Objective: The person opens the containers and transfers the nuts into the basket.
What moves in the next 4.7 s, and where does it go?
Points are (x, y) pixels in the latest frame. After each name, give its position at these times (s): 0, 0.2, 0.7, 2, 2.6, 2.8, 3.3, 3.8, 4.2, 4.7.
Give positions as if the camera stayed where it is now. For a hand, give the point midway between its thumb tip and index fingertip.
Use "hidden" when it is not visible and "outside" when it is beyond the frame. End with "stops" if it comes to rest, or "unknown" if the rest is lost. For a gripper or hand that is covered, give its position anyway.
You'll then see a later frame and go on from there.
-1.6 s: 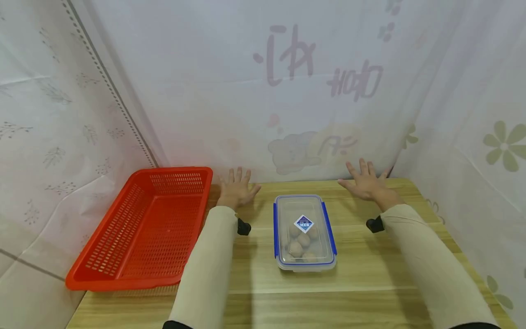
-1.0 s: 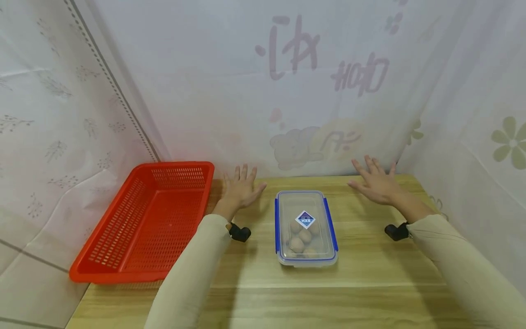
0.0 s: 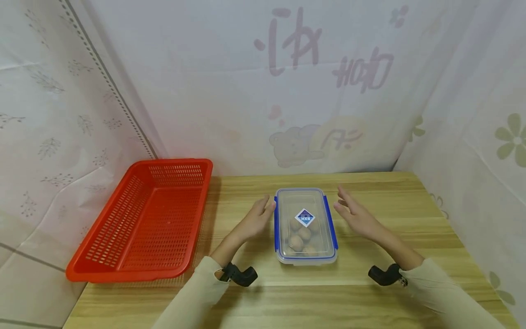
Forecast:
left hand: (265, 199) (267, 202) (270, 205) (269, 207) (269, 207) (269, 207) (269, 207) (265, 211) (268, 214) (269, 214)
right hand: (332, 195) (329, 201) (325, 208) (327, 217) (317, 212) (313, 214) stops

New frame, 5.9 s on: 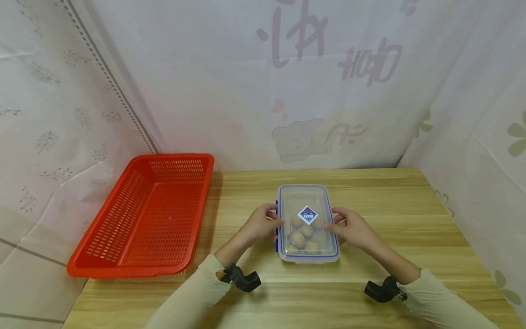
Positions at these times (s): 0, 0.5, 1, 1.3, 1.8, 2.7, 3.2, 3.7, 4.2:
clear plastic lid with blue trim: (307, 221) (307, 221) (308, 220) (309, 214) (311, 206) (311, 179) (313, 188) (337, 195) (371, 197)
left hand: (275, 214) (276, 215) (276, 214) (275, 206) (280, 196) (275, 181) (277, 174) (302, 182) (335, 186)
right hand: (322, 218) (323, 220) (323, 218) (326, 209) (328, 200) (334, 184) (337, 178) (358, 184) (388, 186)

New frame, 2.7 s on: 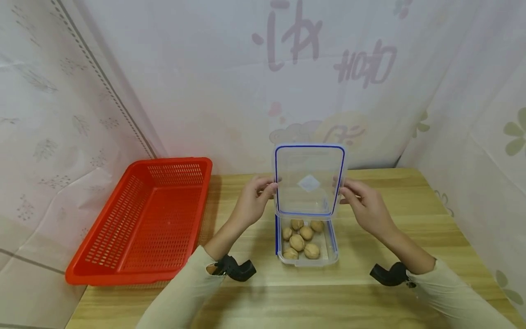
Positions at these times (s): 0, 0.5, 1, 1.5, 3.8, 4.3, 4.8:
clear plastic lid with blue trim: (309, 181) (311, 190) (335, 197) (370, 198) (388, 232) stops
left hand: (273, 184) (275, 177) (300, 184) (333, 188) unknown
right hand: (332, 185) (335, 180) (357, 186) (387, 187) (409, 224) (409, 224) (413, 216)

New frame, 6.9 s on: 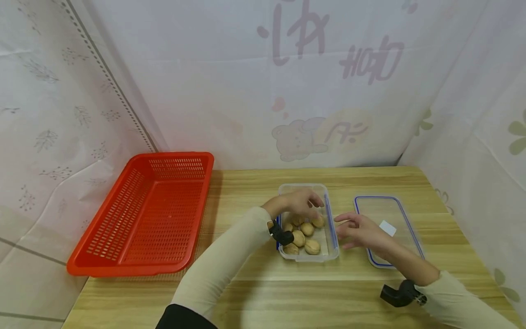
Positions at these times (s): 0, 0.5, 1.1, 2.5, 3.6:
light brown walnut: (318, 221) (318, 220) (318, 221) (314, 184) hidden
left hand: (316, 213) (316, 222) (316, 224) (313, 185) unknown

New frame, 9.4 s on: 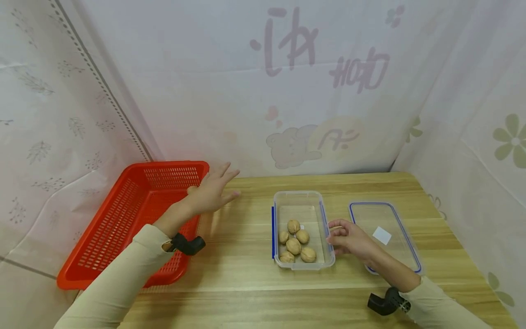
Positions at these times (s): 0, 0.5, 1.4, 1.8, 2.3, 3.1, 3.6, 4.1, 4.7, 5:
light brown walnut: (293, 226) (293, 226) (293, 226) (293, 226) (293, 226) (295, 225) (295, 223) (299, 214) (294, 192) (289, 179)
left hand: (233, 182) (257, 195) (291, 211) (295, 213) (295, 219) (290, 228) (292, 222) (295, 213) (291, 190) (284, 178)

